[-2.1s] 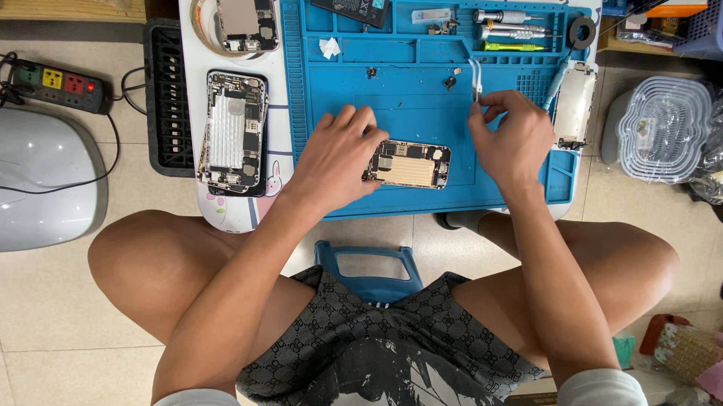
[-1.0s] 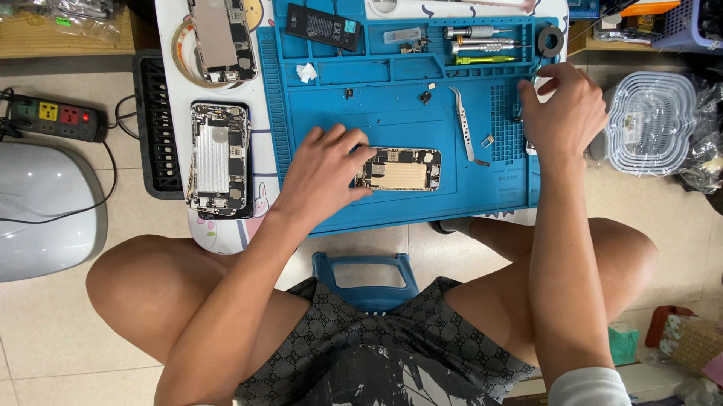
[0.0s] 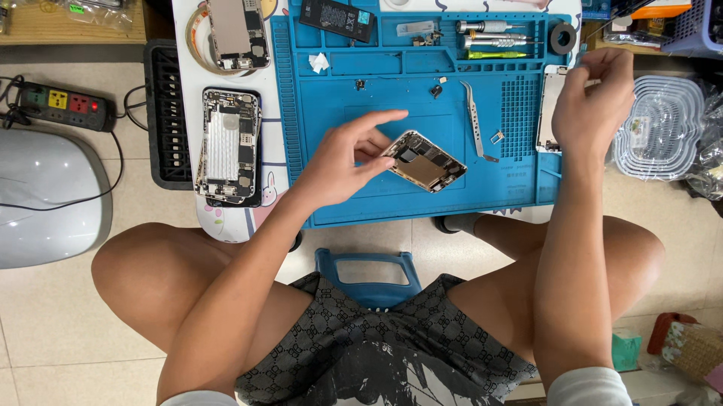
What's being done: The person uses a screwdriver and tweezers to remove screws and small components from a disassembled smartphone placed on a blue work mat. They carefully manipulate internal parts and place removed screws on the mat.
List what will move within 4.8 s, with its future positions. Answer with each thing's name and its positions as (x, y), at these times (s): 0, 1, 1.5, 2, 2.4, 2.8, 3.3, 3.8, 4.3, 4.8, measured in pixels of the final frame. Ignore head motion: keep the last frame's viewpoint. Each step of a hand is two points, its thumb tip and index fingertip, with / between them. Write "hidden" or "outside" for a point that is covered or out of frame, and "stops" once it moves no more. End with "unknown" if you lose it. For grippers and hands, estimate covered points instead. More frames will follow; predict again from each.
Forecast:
opened gold smartphone chassis: (423, 161) (390, 161) (391, 162) (382, 155) (384, 155) (386, 161) (391, 164) (397, 164) (394, 161) (389, 159)
light blue precision screwdriver: (581, 59) (519, 131) (497, 142) (443, 158) (441, 163) (442, 170) (445, 171) (444, 176) stops
left hand: (394, 168)/(408, 117) (388, 117)/(396, 109) (383, 119)/(389, 107) (369, 115)/(373, 100) (370, 120)/(375, 107) (372, 122)/(378, 110) (380, 125)/(387, 113) (388, 129)/(396, 118) (381, 124)/(389, 113) (375, 119)/(383, 107)
right hand: (586, 77)/(584, 66) (502, 139)/(509, 136) (462, 142)/(460, 144) (412, 159)/(407, 161) (414, 162)/(410, 165) (414, 172)/(411, 177) (412, 174)/(408, 180) (413, 173)/(407, 181) (415, 159)/(408, 175) (420, 159)/(411, 170)

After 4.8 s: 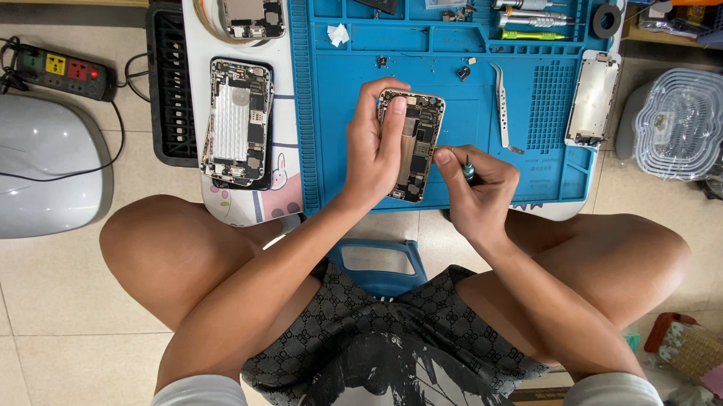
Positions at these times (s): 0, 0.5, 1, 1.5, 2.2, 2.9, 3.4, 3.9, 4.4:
light blue precision screwdriver: (469, 170) (490, 158) (480, 153) (475, 158) (475, 166) (468, 171) (474, 168) (466, 168) (476, 160)
small metal SIM tray: hidden (449, 135) (445, 136) (434, 144) hidden hidden hidden hidden hidden
left hand: (399, 101)/(408, 88) (393, 96)/(403, 84) (386, 86)/(397, 80) (399, 98)/(404, 87) (401, 103)/(406, 92) (401, 103)/(408, 92) (409, 101)/(412, 91) (409, 109)/(411, 98) (401, 97)/(411, 89)
right hand: (443, 148)/(433, 159) (448, 141)/(447, 134) (448, 142)/(460, 121) (442, 146)/(440, 142) (442, 148)/(442, 144) (438, 155)/(441, 148) (440, 154)/(439, 152) (435, 155)/(439, 153) (445, 155)/(428, 157)

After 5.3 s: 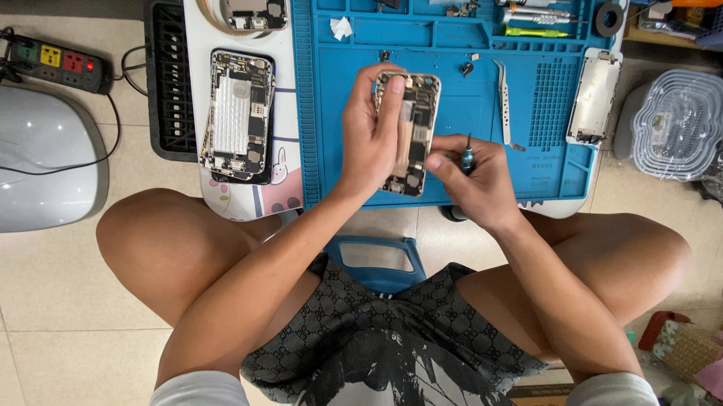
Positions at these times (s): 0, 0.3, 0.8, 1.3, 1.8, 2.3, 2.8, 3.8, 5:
opened gold smartphone chassis: (406, 134) (414, 114) (422, 106) (416, 133) (418, 154) (423, 154) stops
light blue precision screwdriver: (468, 159) (470, 155) (476, 148) (473, 154) (464, 166) (504, 124) (477, 101) (479, 117) (539, 132)
left hand: (403, 89)/(410, 80) (400, 82)/(401, 76) (438, 117)/(435, 82) (432, 114)/(416, 79) (408, 132)/(415, 101) (415, 130)/(426, 107) (419, 129)/(422, 107) (432, 94)/(433, 80) (449, 135)/(451, 120)
right hand: (437, 154)/(424, 155) (423, 160)/(425, 141) (439, 146)/(433, 131) (443, 152)/(440, 152) (439, 171)/(438, 170) (493, 130)/(495, 116) (465, 94)/(472, 66) (454, 104)/(461, 92) (536, 122)/(526, 123)

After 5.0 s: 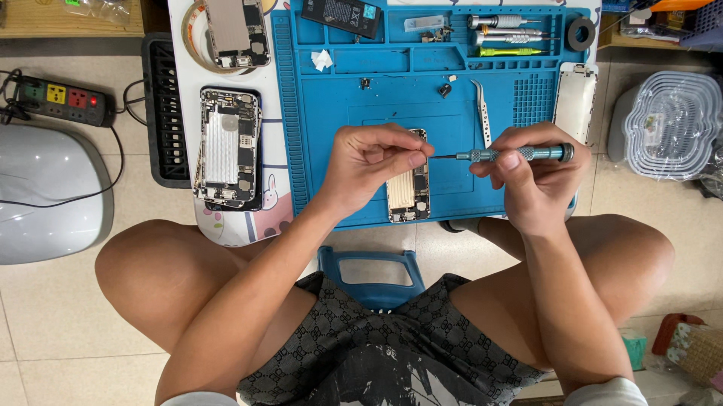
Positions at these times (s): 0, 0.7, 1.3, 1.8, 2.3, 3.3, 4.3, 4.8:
light blue precision screwdriver: (508, 155) (500, 152) (495, 153) (487, 142) (476, 142) (481, 137) (485, 137) (471, 123)
left hand: (425, 160)/(425, 147) (429, 161)/(427, 146) (427, 154)/(427, 138) (422, 150)/(417, 135) (416, 138)/(411, 124) (419, 139)/(421, 122) (425, 148)/(426, 124) (402, 165)/(400, 133)
right hand: (503, 147)/(497, 145) (489, 148)/(485, 145) (475, 147)/(477, 146) (480, 136)/(471, 139) (474, 135)/(464, 133) (480, 127)/(467, 130) (488, 125)/(473, 131) (463, 112)/(457, 119)

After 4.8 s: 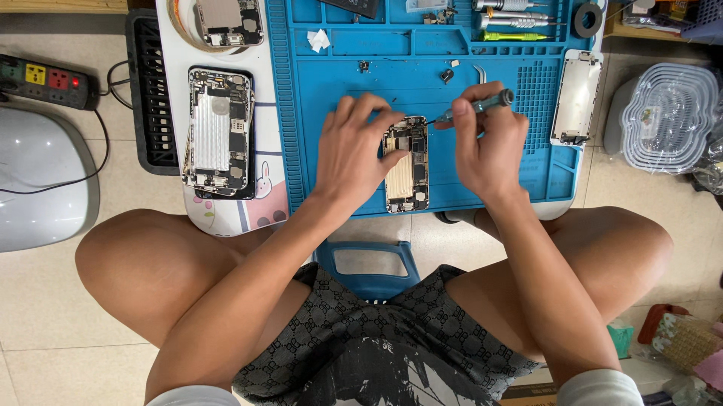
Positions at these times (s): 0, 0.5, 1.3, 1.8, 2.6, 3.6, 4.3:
light blue precision screwdriver: (474, 107) (451, 109) (445, 113) (441, 115) hidden hidden hidden
left hand: (400, 152)/(399, 118) (400, 150)/(399, 132) (399, 152)/(397, 135) (397, 150)/(398, 134) (403, 155)/(395, 126) stops
right hand: (466, 95)/(459, 104) (431, 104)/(436, 108) (424, 109)/(431, 114) (420, 114)/(424, 105) (414, 99)/(455, 113) (421, 127)/(444, 128) (424, 124)/(434, 121)

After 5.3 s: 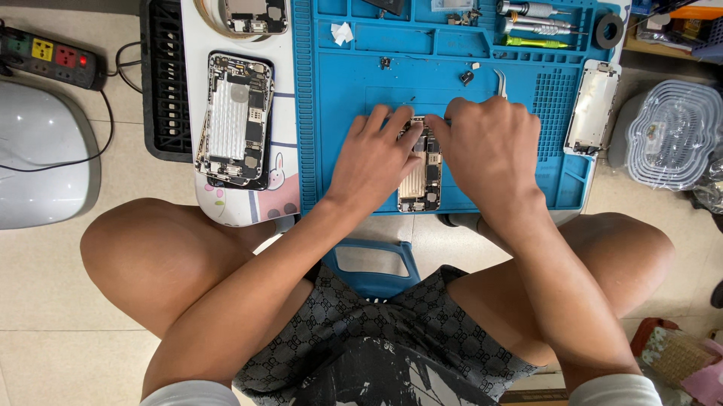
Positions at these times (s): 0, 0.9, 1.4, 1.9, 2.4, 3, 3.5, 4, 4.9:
light blue precision screwdriver: hidden (513, 111) (505, 78) (498, 72) (517, 100) (515, 108) (514, 109) (515, 111) (484, 106)
left hand: (415, 156)/(415, 130) (427, 156)/(419, 117) (428, 157)/(413, 123) (431, 158)/(411, 121) (439, 116)/(449, 91) (441, 122)/(454, 116) (442, 123)/(453, 115) (442, 125)/(454, 117) (405, 117)/(415, 117)
right hand: (440, 119)/(458, 121) (483, 102)/(497, 99) (493, 74)/(495, 66) (484, 65)/(485, 60) (545, 71)/(516, 96) (540, 81)/(514, 106) (539, 85)/(515, 108) (534, 86)/(512, 111) (471, 84)/(473, 103)

